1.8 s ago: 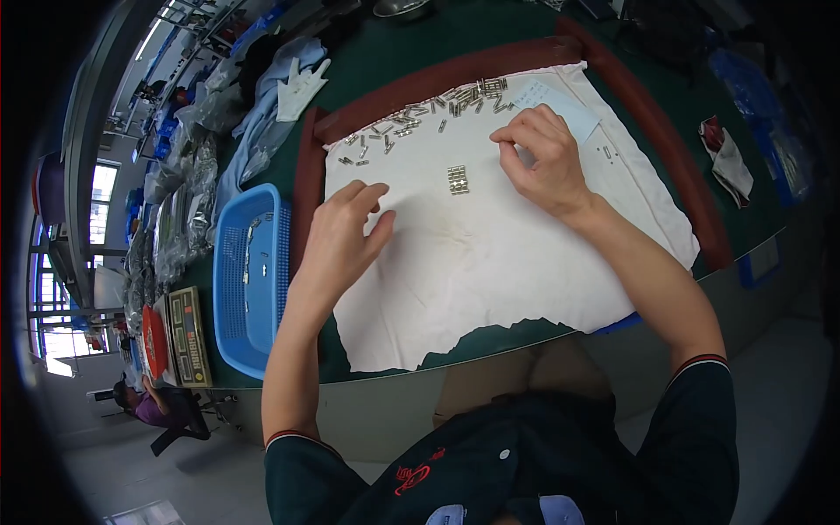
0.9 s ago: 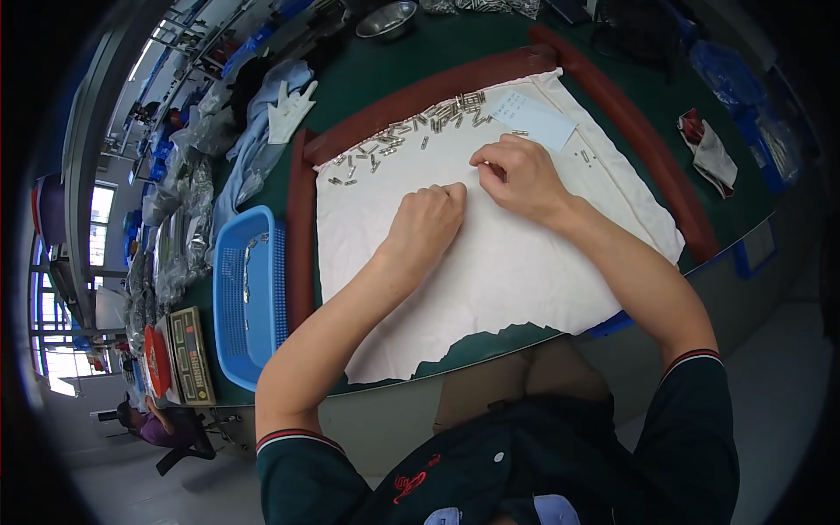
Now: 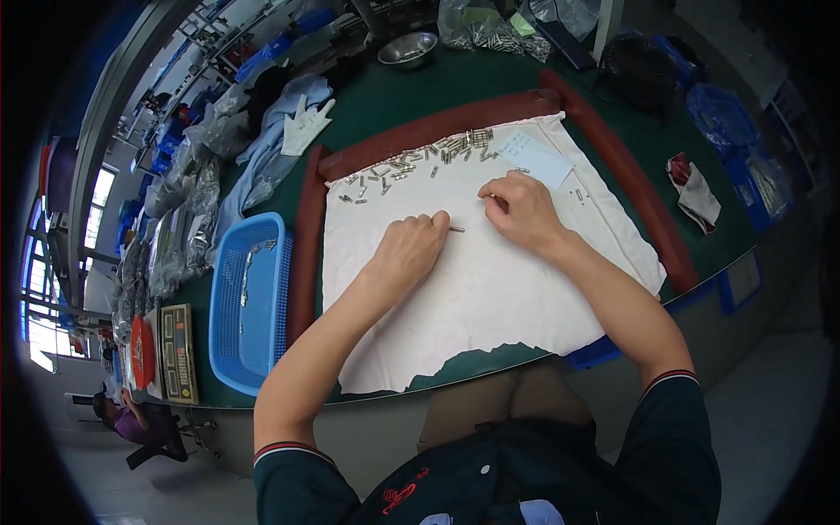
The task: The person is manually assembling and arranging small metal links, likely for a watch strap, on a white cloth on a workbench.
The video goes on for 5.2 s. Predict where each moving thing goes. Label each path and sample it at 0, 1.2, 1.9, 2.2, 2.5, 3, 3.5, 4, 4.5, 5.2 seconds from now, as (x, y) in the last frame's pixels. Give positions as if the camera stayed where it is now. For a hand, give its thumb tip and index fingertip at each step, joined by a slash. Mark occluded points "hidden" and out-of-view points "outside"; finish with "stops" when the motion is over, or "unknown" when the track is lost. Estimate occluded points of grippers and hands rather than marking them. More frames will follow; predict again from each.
small stack of silver watch links: (453, 228) (247, 280) (244, 296) stops
bunch of loose silver watch links: (466, 143) (466, 143) (466, 143) (460, 148) (454, 166) (445, 181) (431, 202) (430, 230) (437, 228) (442, 233)
left hand: (427, 234)/(422, 232) (248, 288)/(260, 294) (391, 233)/(386, 212) (429, 180)/(437, 155) (431, 181)/(442, 155) (422, 191)/(434, 166) (416, 216)/(426, 194) (416, 254)/(423, 231) (433, 246)/(429, 234) (440, 245)/(437, 231)
right hand: (490, 198)/(483, 195) (502, 164)/(498, 163) (492, 141)/(487, 136) (491, 149)/(484, 141) (475, 168)/(462, 156) (465, 176)/(453, 165) (452, 208)/(442, 193) (472, 217)/(463, 209) (453, 234)/(450, 220) (472, 247)/(470, 244)

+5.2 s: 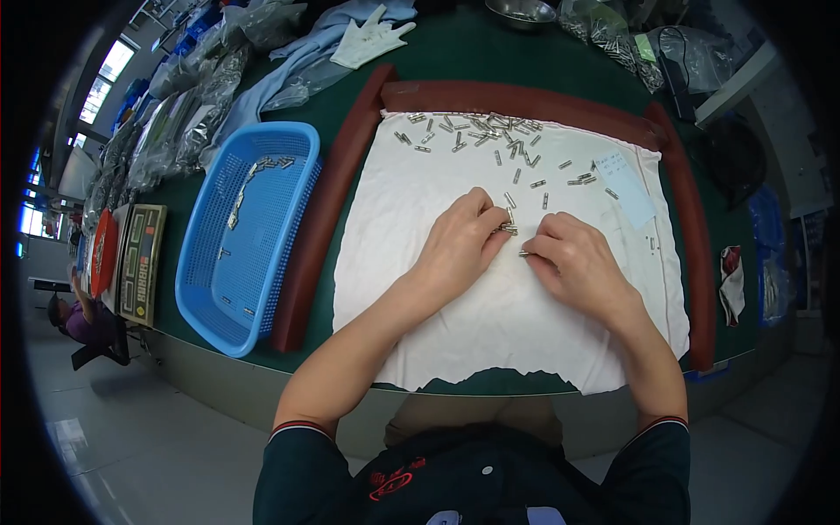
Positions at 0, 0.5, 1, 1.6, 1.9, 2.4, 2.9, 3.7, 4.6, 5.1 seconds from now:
bunch of loose silver watch links: (509, 228) (507, 245) (508, 251) (509, 250) (507, 251) (503, 263) (507, 260) (507, 262) (507, 268) (508, 269)
left hand: (496, 237)/(499, 221) (479, 239)/(490, 228) (483, 250)/(485, 238) (482, 244)/(489, 235) (486, 244)/(494, 235) (481, 251)/(495, 238) (483, 274)/(487, 262) (471, 287)/(490, 272) (462, 277)/(492, 261) (462, 271)/(498, 251)
right hand: (531, 254)/(530, 250) (540, 247)/(540, 242) (526, 257)/(528, 254) (532, 241)/(534, 236) (532, 245)/(532, 241) (517, 255)/(523, 255) (515, 277)/(526, 274) (535, 283)/(519, 273) (535, 274)/(517, 262) (540, 266)/(525, 251)

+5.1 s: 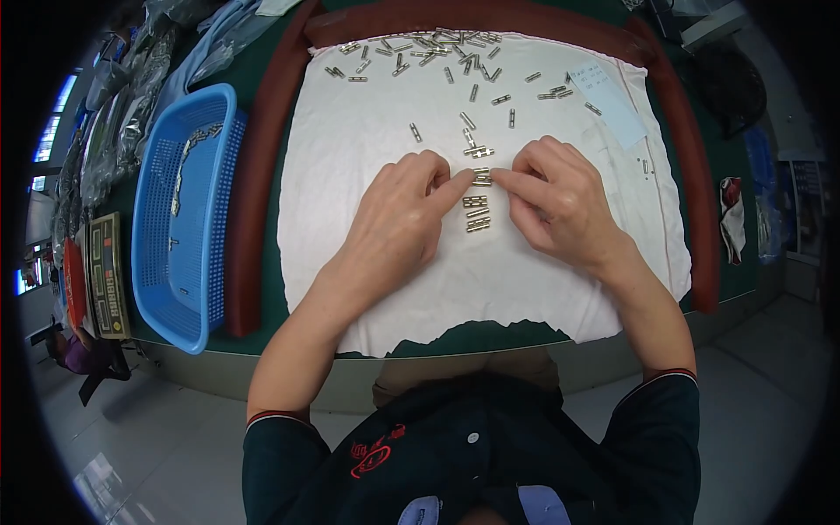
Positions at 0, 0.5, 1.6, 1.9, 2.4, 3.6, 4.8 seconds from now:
left hand: (423, 210)/(464, 182) (427, 199)/(460, 164) (406, 188)/(445, 155) (397, 179)/(432, 150) (431, 185)/(467, 159) (415, 245)/(457, 200) (416, 223)/(470, 189)
right hand: (518, 196)/(496, 179) (518, 188)/(497, 162) (485, 159)/(483, 144) (471, 140)/(472, 136) (503, 166)/(503, 159) (515, 141)/(510, 135) (511, 143)/(506, 139)

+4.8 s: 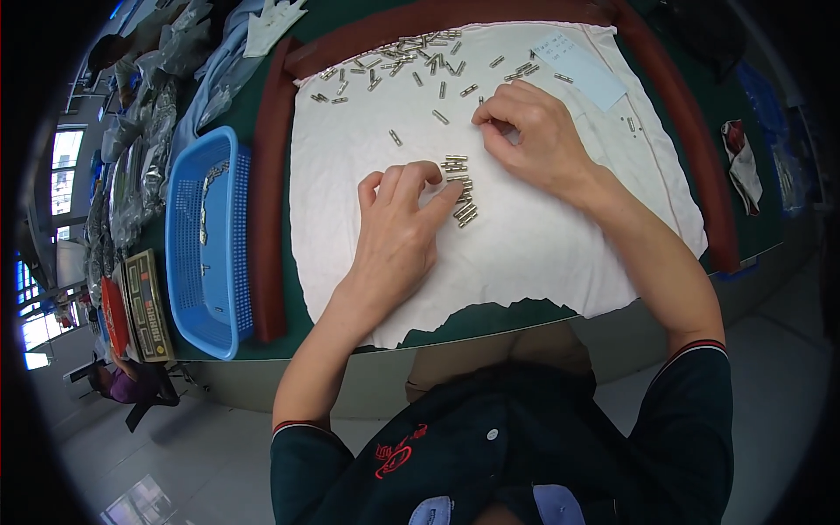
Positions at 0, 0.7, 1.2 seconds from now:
left hand: (412, 219)/(455, 178) (449, 225)/(441, 178) (445, 215)/(439, 174)

